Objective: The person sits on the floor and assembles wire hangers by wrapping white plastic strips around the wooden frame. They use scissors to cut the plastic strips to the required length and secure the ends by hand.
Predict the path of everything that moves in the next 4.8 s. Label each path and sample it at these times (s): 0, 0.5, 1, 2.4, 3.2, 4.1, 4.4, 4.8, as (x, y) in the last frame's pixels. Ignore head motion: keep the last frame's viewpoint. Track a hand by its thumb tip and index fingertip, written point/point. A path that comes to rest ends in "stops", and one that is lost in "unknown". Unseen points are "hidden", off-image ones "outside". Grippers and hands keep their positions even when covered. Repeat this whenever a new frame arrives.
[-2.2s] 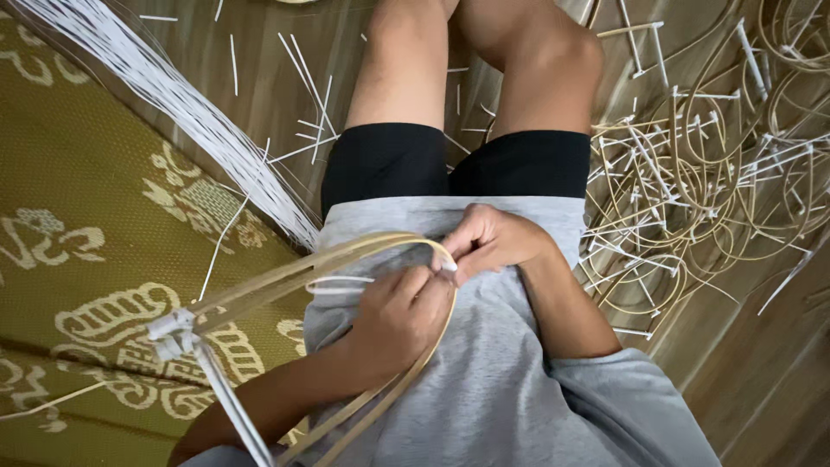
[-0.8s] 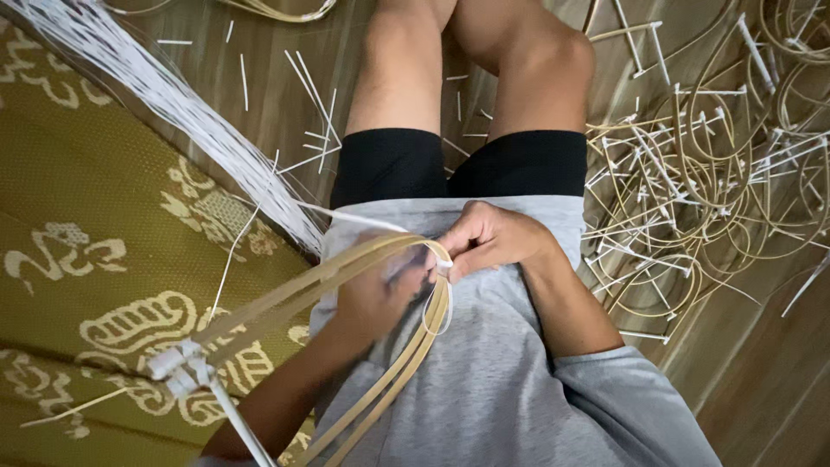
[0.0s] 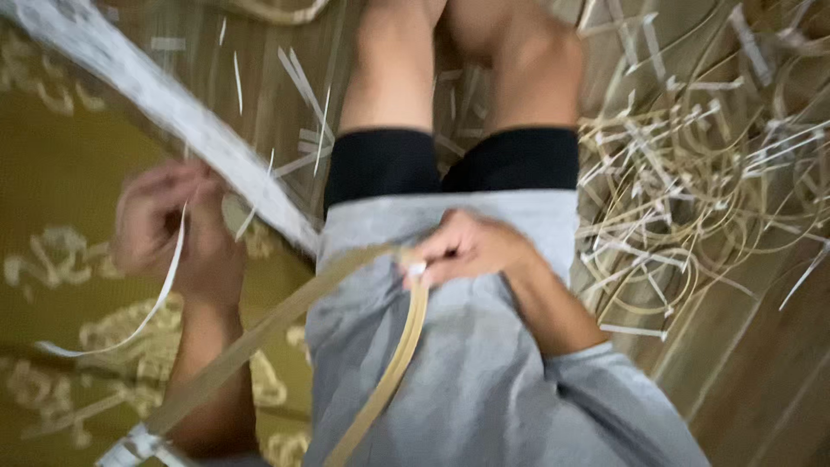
U-shaped wooden hanger frame: (409, 257) (410, 254) (396, 203) (524, 191) (524, 184) (519, 190) (518, 178) (529, 169)
white plastic strip: (162, 298) (348, 229) (327, 171) (429, 274) (430, 261) (431, 262) (422, 236) (430, 214)
black scissors: hidden hidden hidden (633, 240) (524, 261) (517, 266) (570, 287) (580, 191)
left hand: (212, 152)/(212, 164) (402, 255)/(403, 247) (343, 199)/(357, 203) (499, 229)/(501, 222) (500, 221)/(495, 216) (496, 225)/(490, 222) (490, 219)/(484, 221) (486, 215)/(482, 216)
right hand: (430, 277)/(411, 264) (426, 284)/(407, 272) (496, 235)/(471, 180) (620, 243)/(627, 248) (515, 278)/(523, 291) (512, 273)/(520, 279) (550, 274)/(547, 277) (565, 208)/(594, 202)

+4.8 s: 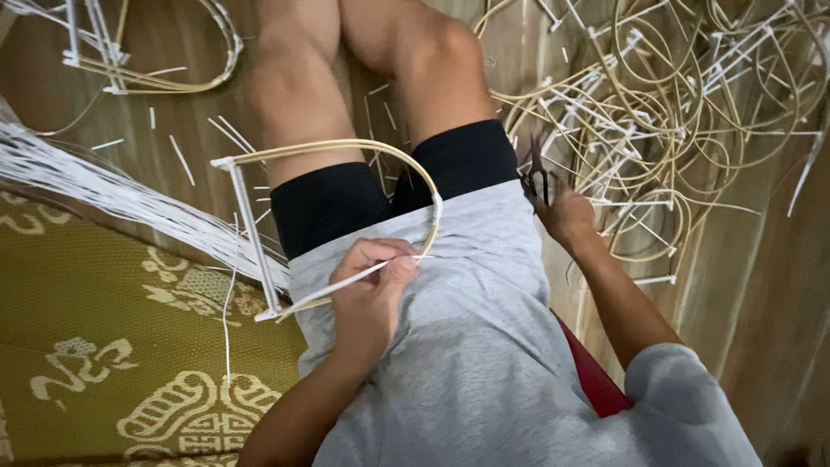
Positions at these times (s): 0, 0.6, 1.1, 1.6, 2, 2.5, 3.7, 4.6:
U-shaped wooden hanger frame: (437, 201) (435, 207) (436, 202) (354, 289) (373, 274) (351, 264) (317, 275) (330, 277)
white plastic strip: (348, 282) (400, 241) (565, 302) (284, 349) (304, 337) (291, 328) hidden (335, 365)
left hand: (407, 262)/(403, 264) (456, 323)/(453, 316) (433, 262)/(424, 249) (321, 370)/(352, 372) (342, 335)/(372, 343) (320, 340)/(346, 348) (283, 359)/(304, 371) (290, 344)/(305, 352)
right hand: (525, 196)/(555, 180) (467, 344)/(453, 293) (610, 327)/(584, 303) (363, 360)/(324, 340) (363, 326)/(337, 328) (361, 313)/(333, 317) (390, 445)/(395, 428) (352, 380)/(363, 381)

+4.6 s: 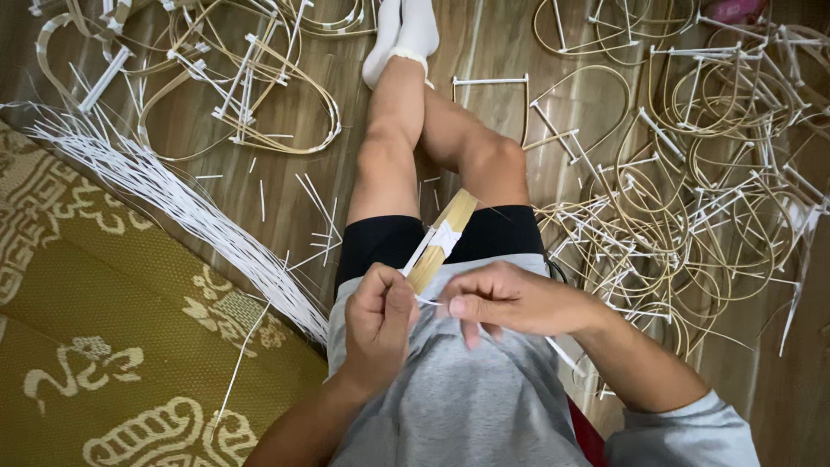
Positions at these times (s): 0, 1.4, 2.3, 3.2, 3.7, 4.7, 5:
U-shaped wooden hanger frame: (445, 239) (461, 247) (456, 246) (507, 268) (476, 184) (436, 190) (329, 160)
white plastic strip: (434, 304) (441, 297) (437, 297) (417, 257) stops
left hand: (405, 281)/(408, 297) (418, 291)/(423, 308) (405, 287)/(408, 310) (432, 293)/(434, 327) (455, 299)/(459, 306) (386, 241)/(390, 253) (311, 216)/(319, 233)
right hand: (457, 300)/(448, 327) (449, 306)/(464, 314) (464, 303)/(456, 303) (401, 236)/(396, 231) (453, 311)/(438, 265) (465, 299)/(462, 290) (586, 281)/(562, 260)

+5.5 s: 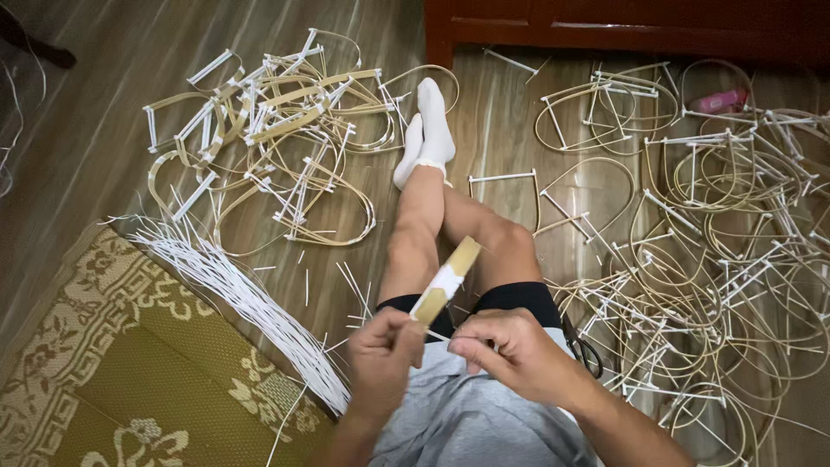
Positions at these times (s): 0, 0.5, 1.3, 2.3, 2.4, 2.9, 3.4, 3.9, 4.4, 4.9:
U-shaped wooden hanger frame: (447, 279) (506, 318) (467, 270) (470, 286) (472, 295) (514, 337) (514, 282) (470, 272) (464, 285) (423, 266)
white plastic strip: (437, 336) (425, 314) (344, 380) (453, 344) (447, 349) (420, 338) (410, 339) (413, 407) (415, 393) (438, 326)
left hand: (420, 326)/(422, 339) (448, 355)/(458, 365) (440, 317)/(436, 323) (433, 331)/(432, 352) (439, 338)/(433, 355) (457, 372)/(464, 393) (462, 351)/(469, 353) (446, 328)/(443, 327) (442, 337)/(433, 346) (396, 316)/(394, 339)
right hand: (463, 346)/(461, 350) (409, 285)/(411, 280) (458, 368)/(451, 351) (473, 380)/(463, 334) (457, 367)/(453, 347) (425, 327)/(424, 311) (458, 357)/(437, 325) (474, 368)/(474, 363) (478, 362)/(471, 356) (483, 367)/(478, 357)

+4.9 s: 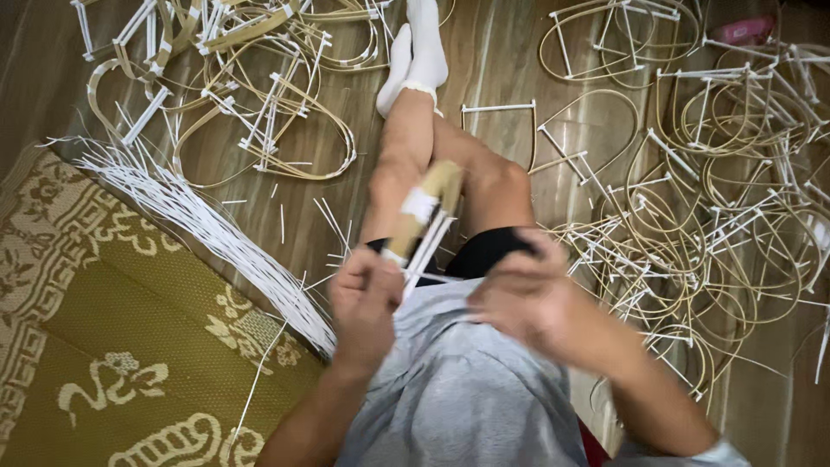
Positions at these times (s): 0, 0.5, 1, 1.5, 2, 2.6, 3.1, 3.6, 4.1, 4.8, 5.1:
U-shaped wooden hanger frame: (419, 208) (463, 233) (526, 288) (508, 195) (432, 230) (409, 252) (405, 234) (457, 277) (436, 287) (436, 284) (432, 280)
white plastic strip: (434, 278) (434, 289) (426, 309) (365, 256) (449, 366) (445, 307) (443, 278) (504, 330) (508, 348) (460, 434) (450, 374)
left hand: (386, 263)/(383, 287) (439, 295)/(418, 306) (457, 337)/(461, 359) (454, 303)/(464, 296) (379, 294)/(389, 307) (385, 311)/(374, 304) (395, 267)/(399, 265) (447, 306)/(440, 270) (430, 313)/(413, 268) (425, 340)/(429, 323) (431, 331)/(431, 315)
right hand: (482, 324)/(477, 314) (459, 319)/(455, 295) (428, 298)/(427, 286) (463, 314)/(457, 262) (475, 356)/(458, 336) (404, 302)/(405, 300) (514, 256)/(496, 241) (448, 299)/(437, 289) (449, 308)/(436, 298) stops

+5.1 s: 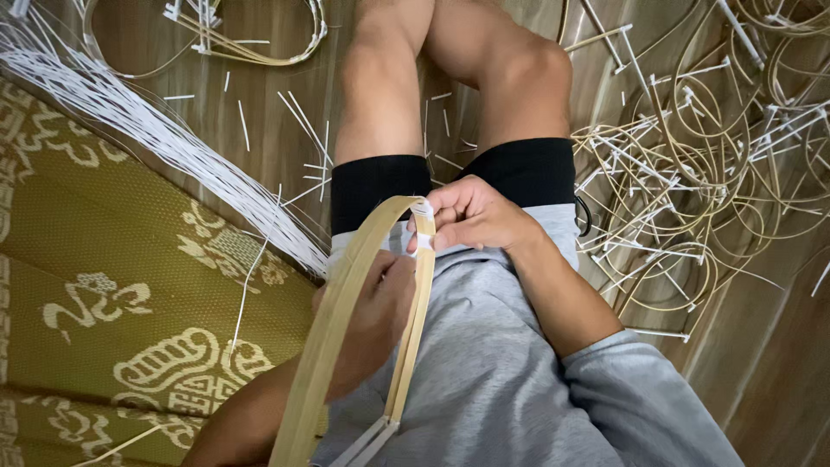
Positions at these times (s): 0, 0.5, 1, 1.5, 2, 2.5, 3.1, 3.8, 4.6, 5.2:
U-shaped wooden hanger frame: (418, 208) (413, 212) (417, 214) (409, 220) (417, 218) (418, 225) (383, 226) (15, 167) (139, 180) (297, 189)
white plastic strip: (431, 348) (420, 244) (399, 259) (390, 262) (382, 264) (358, 231) (323, 183) (194, 99) (295, 204) (338, 266)
black scissors: (582, 214) (582, 214) (582, 214) (582, 214) (582, 214) (582, 214) (582, 214) (581, 209) (650, 188) (356, 279)
left hand: (411, 287)/(411, 268) (409, 275)/(410, 253) (419, 267)/(421, 255) (433, 243)/(420, 234) (385, 225)/(386, 210) (383, 250)/(383, 245) (341, 248)/(346, 234) (87, 265)/(121, 265) (138, 302)/(186, 299) (237, 308)/(279, 323)
right hand: (437, 246)/(416, 231) (434, 251)/(413, 235) (436, 248)/(419, 236) (430, 249)/(414, 239) (423, 246)/(399, 216) (423, 246)/(398, 217) (402, 245)/(379, 223) (579, 228)/(595, 219) (642, 214)/(662, 201) (383, 298)/(392, 256)

